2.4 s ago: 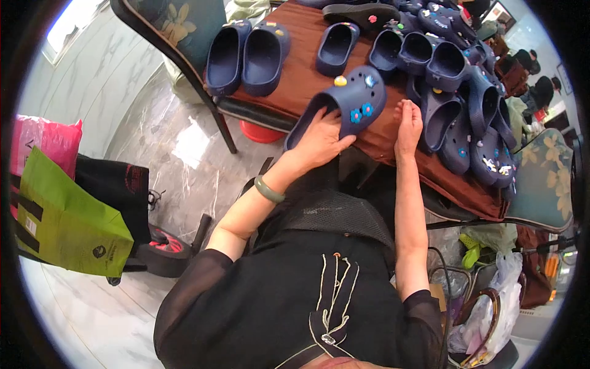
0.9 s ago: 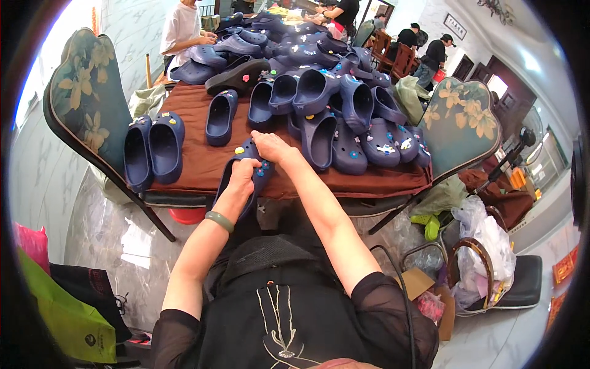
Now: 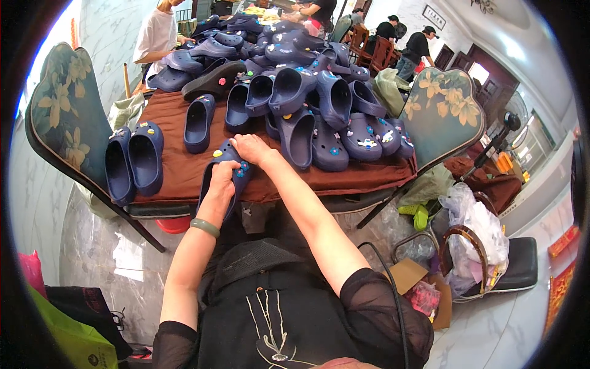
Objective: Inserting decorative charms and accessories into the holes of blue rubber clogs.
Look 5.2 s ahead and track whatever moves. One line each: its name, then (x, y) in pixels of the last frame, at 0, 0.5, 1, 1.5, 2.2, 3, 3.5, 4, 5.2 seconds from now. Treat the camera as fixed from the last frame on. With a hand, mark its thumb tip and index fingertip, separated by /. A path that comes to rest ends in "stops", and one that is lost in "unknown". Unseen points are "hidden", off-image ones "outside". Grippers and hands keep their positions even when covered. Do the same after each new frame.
round yellow charm: (218, 153) (217, 154) (213, 151) (215, 151) (214, 149) (222, 154) (230, 143) hidden hidden
blue flower charm: (244, 166) (248, 167) (239, 163) (242, 163) (241, 160) hidden hidden (237, 157) (241, 144)
blue flower charm: (240, 173) (244, 174) (232, 171) (235, 169) (234, 168) (250, 181) (245, 177) (235, 165) (234, 163)
left hand: (238, 163)/(237, 155) (239, 166)/(237, 160) (232, 162)/(232, 154) (235, 160)/(233, 153) (236, 157)/(234, 154) (245, 171)/(241, 154) (241, 168)/(240, 156) (225, 153)/(226, 150) (227, 153)/(224, 150)
right hand: (230, 141)/(237, 141) (240, 137)/(241, 139) (239, 139)/(243, 133) (256, 208)/(254, 204) (204, 232)/(201, 226) (223, 161)/(216, 146) (225, 146)/(227, 140) (242, 143)/(251, 144) (236, 153)/(245, 159)

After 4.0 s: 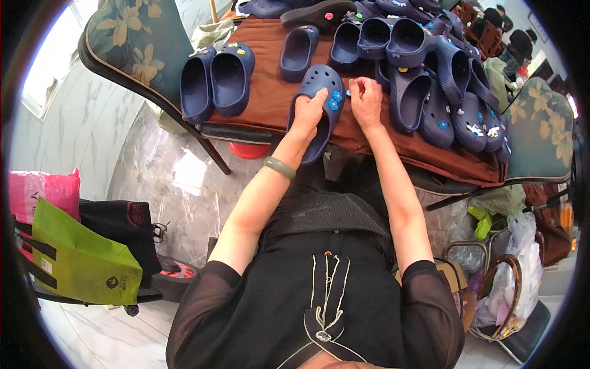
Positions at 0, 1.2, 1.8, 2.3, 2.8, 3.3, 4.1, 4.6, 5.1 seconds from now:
navy clog with blue flower charms: (318, 106) (314, 107) (316, 107) (310, 108) (305, 109) (305, 109) (308, 112) stops
round yellow charm: hidden hidden (361, 98) (361, 98) (361, 98) (361, 99) (358, 103) (356, 94) (336, 85)
blue flower charm: (337, 96) (345, 84) (345, 84) (345, 84) (345, 84) (345, 84) (345, 84) hidden hidden
blue flower charm: (333, 104) (332, 103) hidden hidden hidden (359, 93) stops
left hand: (326, 88)/(327, 86) (328, 89)/(325, 85) (328, 90)/(327, 88) (321, 94)/(323, 93) (317, 95)/(322, 96) (319, 97)/(321, 93) (318, 102)/(323, 101) (321, 103)/(325, 98) (324, 104)/(327, 102)
right hand: (347, 83)/(356, 87) (338, 92)/(346, 101) (335, 96)/(338, 102) (364, 88)/(366, 86) (358, 100)/(367, 94) (362, 97)/(363, 95) (361, 105)/(358, 99) (358, 97)/(355, 90) (348, 90)/(336, 81)

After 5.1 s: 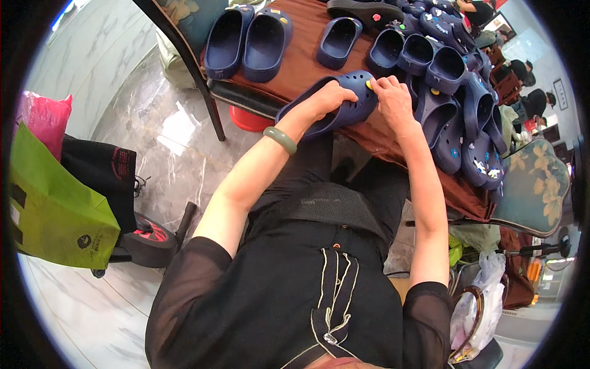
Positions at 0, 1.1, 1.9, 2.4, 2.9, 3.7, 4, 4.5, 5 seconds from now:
blue and white charm: (379, 96) (379, 96) (379, 96) (379, 96) (379, 96) (367, 101) (361, 103) (353, 81) (344, 78)
left hand: (355, 98)/(357, 98) (358, 99)/(359, 98) (357, 98)/(360, 96) (358, 98)/(360, 96) (355, 96)/(357, 96) (352, 78)/(356, 90) (351, 79)/(353, 90) (351, 103)/(356, 90) (350, 102)/(353, 89)
right hand: (379, 93)/(371, 80) (373, 80)/(371, 79) (372, 83)/(372, 80) (372, 84)/(370, 82) (380, 72)/(380, 70) (370, 104)/(376, 99) (361, 111)/(364, 102) (358, 90)/(359, 83) (360, 81)/(352, 80)

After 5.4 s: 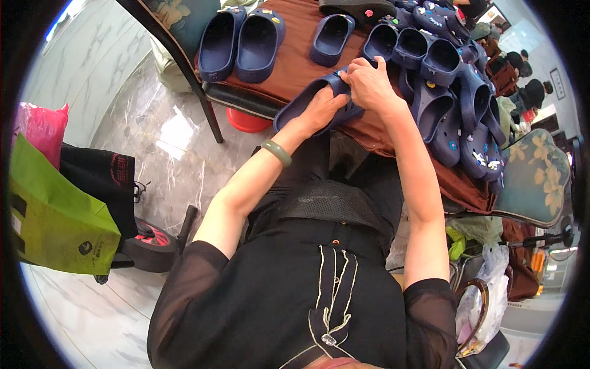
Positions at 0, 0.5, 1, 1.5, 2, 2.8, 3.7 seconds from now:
navy clog with blue flower charms: (323, 105) (323, 89) (323, 84) (328, 91) (327, 89) (328, 87) (331, 86)
round yellow charm: (358, 66) (353, 62) (348, 57) (356, 64) (354, 61) stops
blue and white charm: (339, 73) (329, 63) (324, 60) (333, 64) stops
blue flower charm: hidden (370, 82) (362, 87) (356, 88) (348, 90) hidden (346, 98)
left hand: (347, 98)/(352, 86) (339, 83)/(341, 81) (333, 81)/(335, 76) (340, 70)/(332, 90) (341, 67)/(332, 90) (349, 88)/(342, 85) (349, 88)/(346, 84)
right hand: (354, 86)/(344, 78) (384, 69)/(380, 64) (361, 87)/(361, 79) (372, 91)/(375, 88) (347, 97)/(351, 87) (350, 114)/(346, 95) (370, 102)/(375, 98)

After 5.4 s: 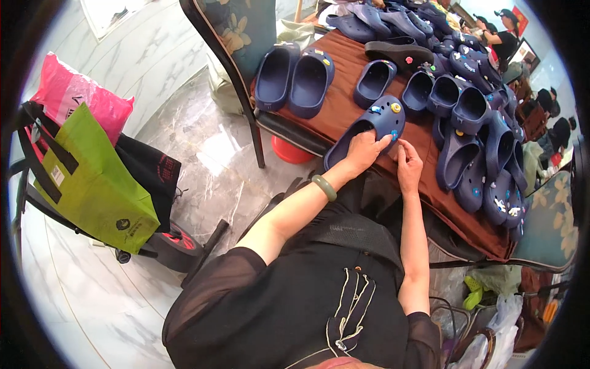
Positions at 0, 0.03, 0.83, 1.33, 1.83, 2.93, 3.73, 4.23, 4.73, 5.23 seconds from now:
navy clog with blue flower charms: (369, 132) (369, 131) (272, 29) (267, 39) (270, 51) (269, 41) (318, 109) (274, 100) (275, 73) (277, 66)
round yellow charm: (395, 108) (396, 107) (281, 4) hidden hidden hidden (364, 144) (273, 116) (266, 87) (268, 85)
blue and white charm: (375, 110) (376, 109) hidden hidden hidden hidden (360, 116) (290, 94) (284, 72) (284, 69)
blue flower charm: hidden hidden hidden hidden hidden hidden (327, 115) (255, 86) (261, 61) (262, 59)
blue flower charm: (394, 135) (394, 134) hidden hidden hidden hidden (335, 133) (255, 100) (258, 71) (258, 68)
left hand: (391, 136)/(382, 133) (391, 137)/(383, 133) (295, 21)/(290, 28) (265, 40)/(258, 40) (294, 43)/(280, 27) (256, 67)/(247, 54) (286, 90)/(280, 68) (263, 111)/(259, 88) (259, 78)/(251, 75) (290, 98)/(273, 72)
right hand: (400, 146)/(399, 139) (400, 146)/(399, 140) (397, 147)/(396, 142) (395, 146)/(393, 142) (395, 147)/(394, 143) (394, 147)/(393, 143) (363, 136)/(353, 129) (362, 140)/(360, 133) (389, 138)/(393, 133) (377, 126)/(383, 115)

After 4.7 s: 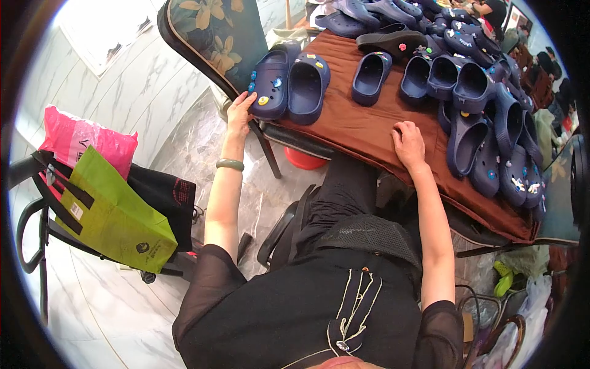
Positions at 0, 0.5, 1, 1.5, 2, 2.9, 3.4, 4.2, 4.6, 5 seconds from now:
navy clog with multicolored charms: (372, 77) (372, 77) (371, 73) (368, 106) (375, 135) (369, 145) (377, 145) (375, 136) (367, 136) (368, 147)
red, green and yellow charm: hidden hidden hidden (375, 75) (396, 113) hidden hidden (427, 134) (427, 134) hidden
left hand: (254, 94)/(247, 91) (286, 108)/(265, 86) (319, 128)/(313, 105) (359, 112)/(358, 111) (382, 135)/(385, 131) (390, 134)/(392, 132) (389, 132)/(391, 130) (376, 127)/(375, 119) (372, 121)/(375, 119) (380, 132)/(379, 127)
right hand: (394, 131)/(397, 126) (378, 121)/(383, 109) (346, 108)/(349, 85) (361, 147)/(364, 139) (393, 142)/(398, 143) (398, 114)/(398, 114) (407, 104)/(408, 112) (386, 144)/(382, 129) (383, 119)/(381, 116) (396, 118)/(394, 116)

